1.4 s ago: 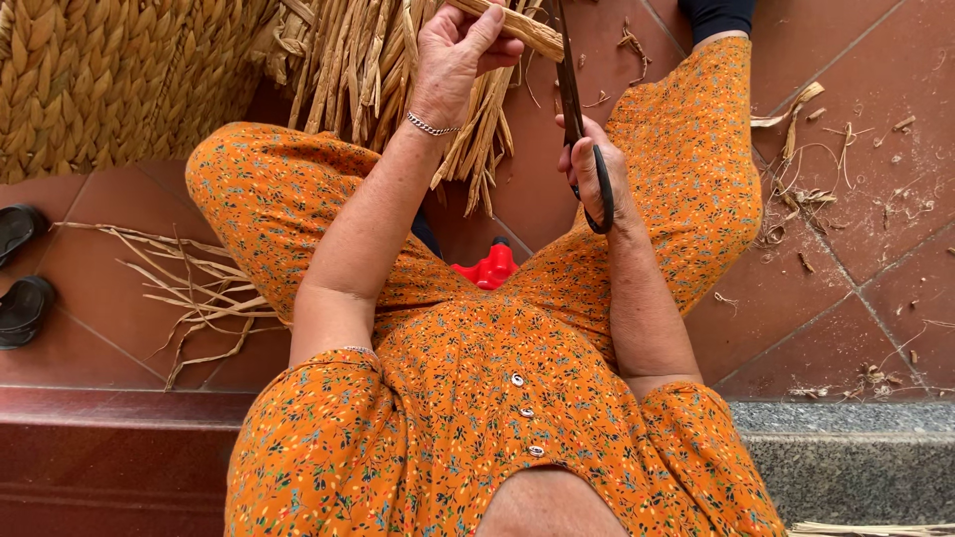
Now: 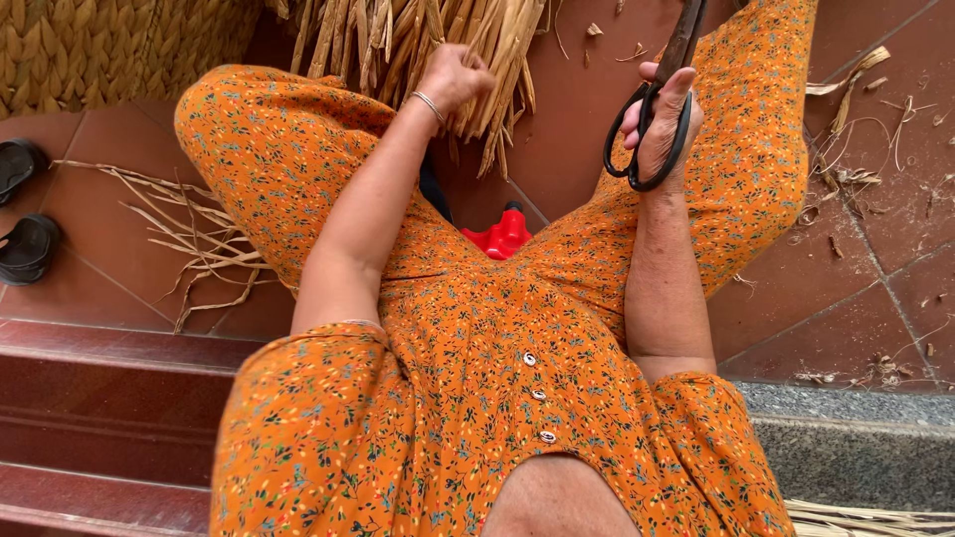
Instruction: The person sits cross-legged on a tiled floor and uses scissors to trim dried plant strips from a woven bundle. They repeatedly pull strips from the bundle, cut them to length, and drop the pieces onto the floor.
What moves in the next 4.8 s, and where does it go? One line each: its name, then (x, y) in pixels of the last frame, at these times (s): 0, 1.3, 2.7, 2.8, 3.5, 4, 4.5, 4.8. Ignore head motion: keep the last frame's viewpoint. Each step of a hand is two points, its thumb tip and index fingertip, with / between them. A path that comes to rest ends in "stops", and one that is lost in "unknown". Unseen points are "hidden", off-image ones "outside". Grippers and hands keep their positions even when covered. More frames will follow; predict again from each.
large black-handled scissors: (667, 78) (581, 103) (595, 97) (605, 92) outside outside outside (757, 30)
handful of dried plant strips: (466, 37) outside outside outside (423, 42) (417, 54) (374, 22) (553, 36)
left hand: (488, 83)/(487, 74) outside outside outside (427, 71)/(436, 70) (420, 93)/(430, 90) (390, 26)/(399, 19) (553, 41)/(541, 33)
right hand: (688, 75)/(641, 74) (584, 115)/(561, 116) (600, 110)/(575, 108) (612, 101)/(580, 103) outside outside outside (818, 7)/(725, 29)

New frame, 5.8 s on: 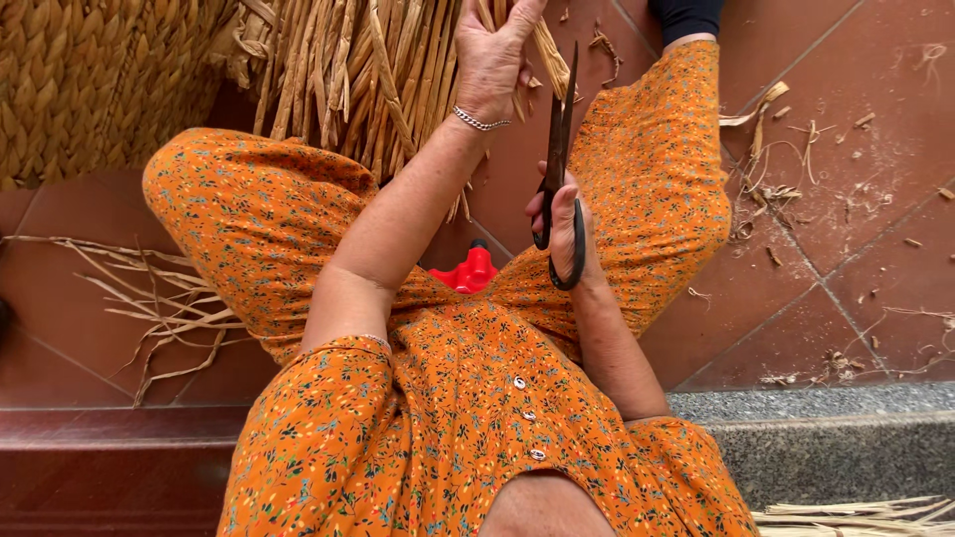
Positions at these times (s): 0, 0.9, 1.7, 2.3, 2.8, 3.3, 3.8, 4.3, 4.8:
large black-handled scissors: (558, 172) (571, 170) (570, 103) (589, 50) (624, 54) (613, 76) (576, 111) (547, 173) (548, 165)
handful of dried plant strips: (510, 18) (524, 31) (373, 145) (365, 198) (351, 175) (370, 77) (423, 89) (474, 57) (475, 55)
left hand: outside (547, 13)/(535, 21) (373, 167)/(384, 168) (351, 234)/(365, 231) (341, 210)/(363, 222) (401, 90)/(386, 88) (443, 91)/(437, 97) (493, 50)/(491, 54) (501, 55)/(496, 57)
right hand: (572, 189)/(543, 162) (575, 183)/(552, 174) (587, 93)/(552, 112) (624, 34)/(567, 55) (659, 43)/(597, 60) (646, 59)/(595, 75) (595, 98)/(555, 116) (561, 182)/(533, 171) (556, 173)/(535, 168)

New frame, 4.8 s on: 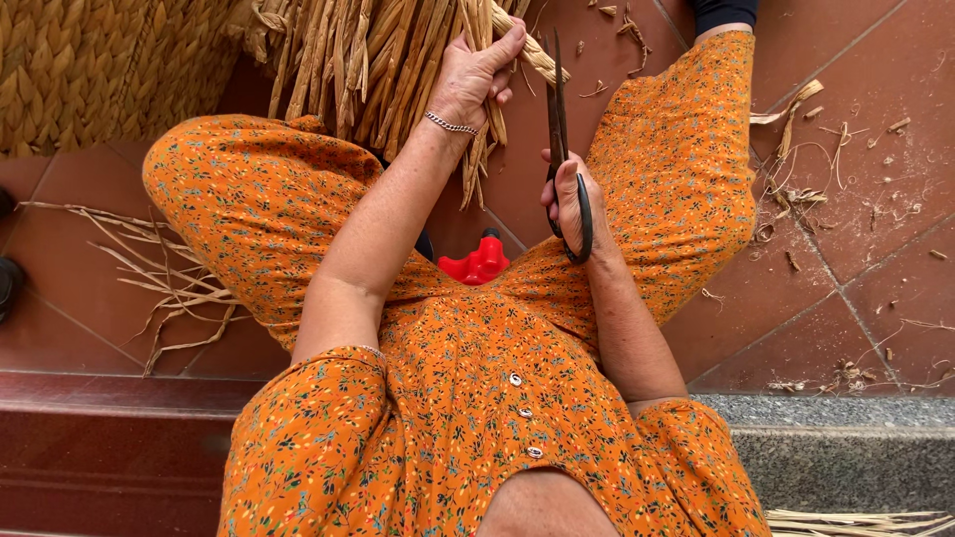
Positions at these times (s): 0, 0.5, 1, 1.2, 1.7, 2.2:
large black-handled scissors: (561, 152) (563, 148) (592, 108) (558, 91) (528, 113) (475, 89)
handful of dried plant strips: (492, 30) (493, 30) (468, 51) (462, 64) (307, 117) (261, 192)
left hand: (520, 32)/(514, 33) (518, 35)/(512, 37) (492, 60)/(490, 70) (485, 73)/(490, 80) (336, 127)/(343, 129) (278, 229)/(293, 210)
right hand: (569, 161)/(547, 153) (571, 158)/(544, 171) (561, 112)/(567, 97) (517, 108)/(536, 79) (522, 117)/(508, 126) (486, 63)/(460, 100)

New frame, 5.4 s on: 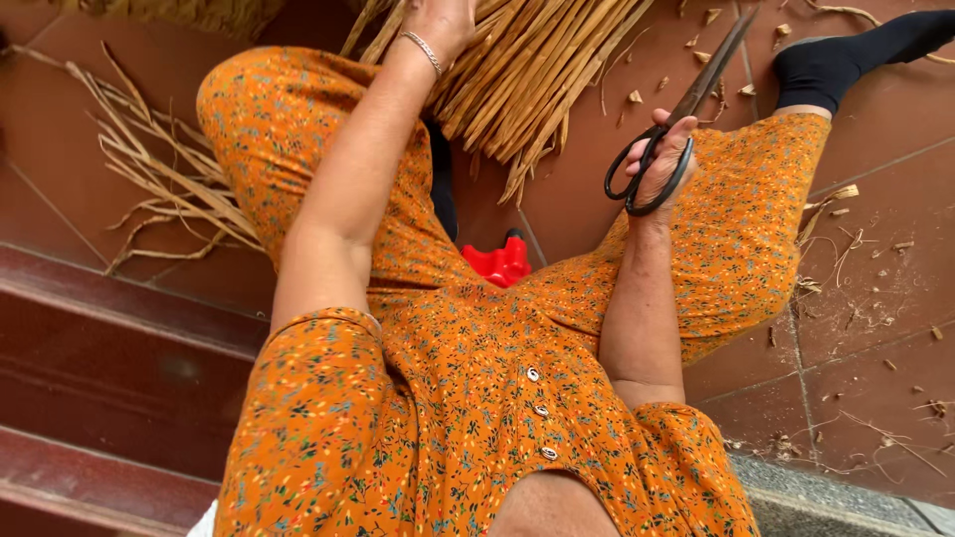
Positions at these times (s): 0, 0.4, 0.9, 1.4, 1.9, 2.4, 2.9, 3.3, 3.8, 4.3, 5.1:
large black-handled scissors: (679, 119) (673, 114) (646, 95) (675, 63) (719, 67) (749, 95) (717, 89) (658, 110) (614, 120) (647, 87) (718, 92)
handful of dried plant strips: hidden outside (511, 70) (495, 107) (519, 125) outside (422, 9) (471, 48) (421, 176) (384, 213) (370, 94)
right hand: (692, 122)/(654, 118) (684, 123)/(645, 114) (691, 90)/(620, 86) (725, 49)/(648, 47) (770, 62)/(697, 50) (797, 92)/(721, 84) (758, 85)/(688, 86) (693, 108)/(630, 103) (644, 113)/(592, 117) (689, 77)/(621, 78) (758, 83)/(690, 79)

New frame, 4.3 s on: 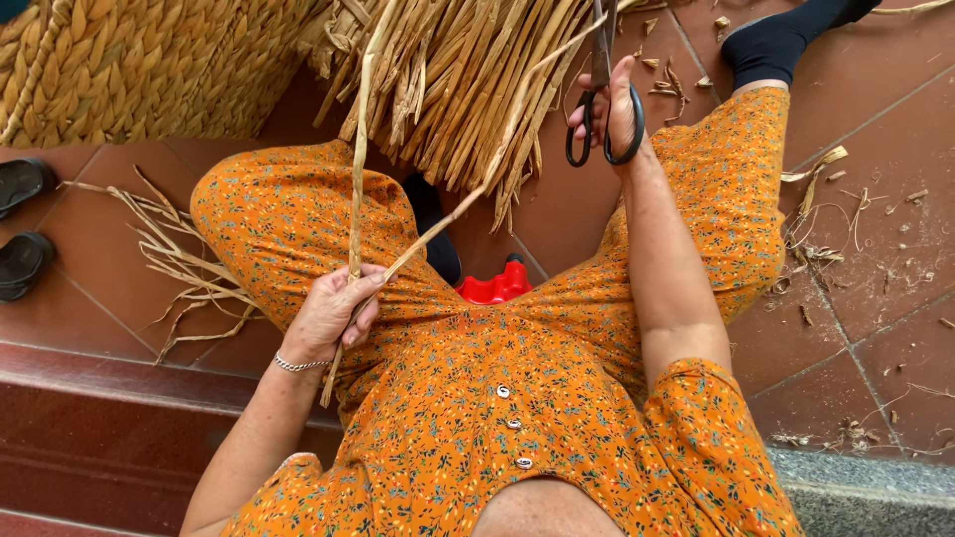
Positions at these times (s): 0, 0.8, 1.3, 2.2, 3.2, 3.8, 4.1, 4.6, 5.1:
large black-handled scissors: (603, 82) (675, 69) (672, 62) (629, 82) (613, 93) (659, 91) (711, 90) (688, 95) (650, 90)
handful of dried plant strips: (380, 239) (344, 140) (359, 32) (425, 75) (390, 178) (400, 169) (359, 42) (408, 37) (445, 65)
left hand: (378, 276)/(386, 276) (359, 175)/(360, 162) (369, 27)/(356, 17) (446, 17)/(447, 34) (405, 207)/(414, 216) (420, 199)/(430, 193) (387, 31)/(388, 39) (426, 17)/(422, 19) (460, 20)/(460, 25)
right hand: (633, 62)/(581, 82) (707, 50)/(648, 66) (710, 43)/(651, 62) (662, 71)/(606, 76) (650, 82)/(590, 81) (695, 89)/(634, 88) (751, 91)/(683, 82) (724, 90)/(662, 92) (679, 85)/(626, 89)

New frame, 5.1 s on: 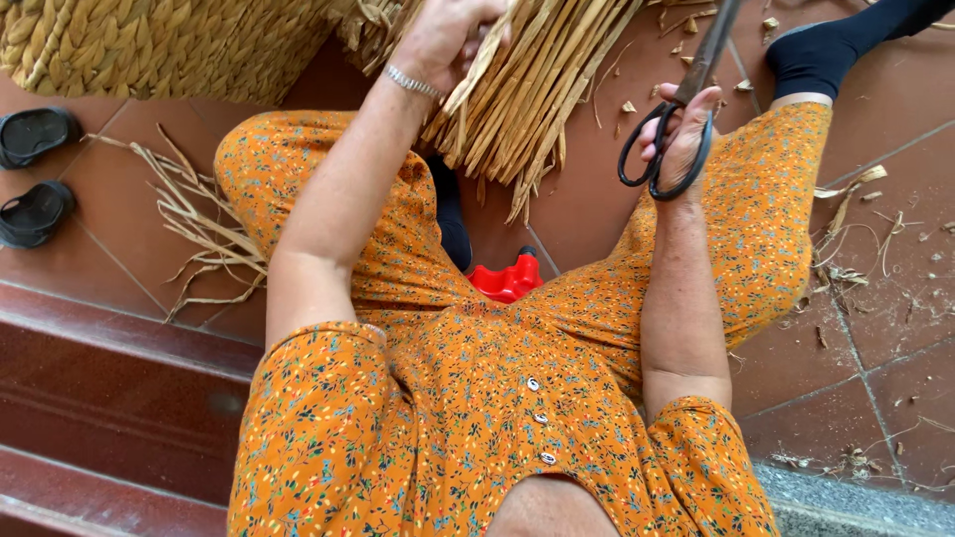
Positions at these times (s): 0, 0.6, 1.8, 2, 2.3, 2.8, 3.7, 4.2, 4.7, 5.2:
large black-handled scissors: (685, 97) (640, 104) (650, 125) (664, 122) (679, 121) (673, 102) (669, 94) (650, 112) (643, 186) (643, 180)
handful of dried plant strips: (480, 52) (435, 144) (429, 154) (419, 139) (375, 8) outside outside (510, 41) (591, 20) (591, 23)
left hand: (500, 8)/(499, 13) (441, 173)/(451, 169) (425, 192)/(439, 188) (420, 174)/(431, 166) (388, 3)/outside (422, 1)/outside (435, 5)/outside outside/(510, 2) outside outside
right hand: (715, 95)/(660, 94) (678, 93)/(616, 98) (695, 117)/(627, 119) (703, 117)/(639, 117) (722, 109)/(656, 108) (713, 95)/(651, 102) (702, 84)/(645, 94) (686, 108)/(624, 108) (646, 211)/(632, 172) (646, 201)/(636, 165)

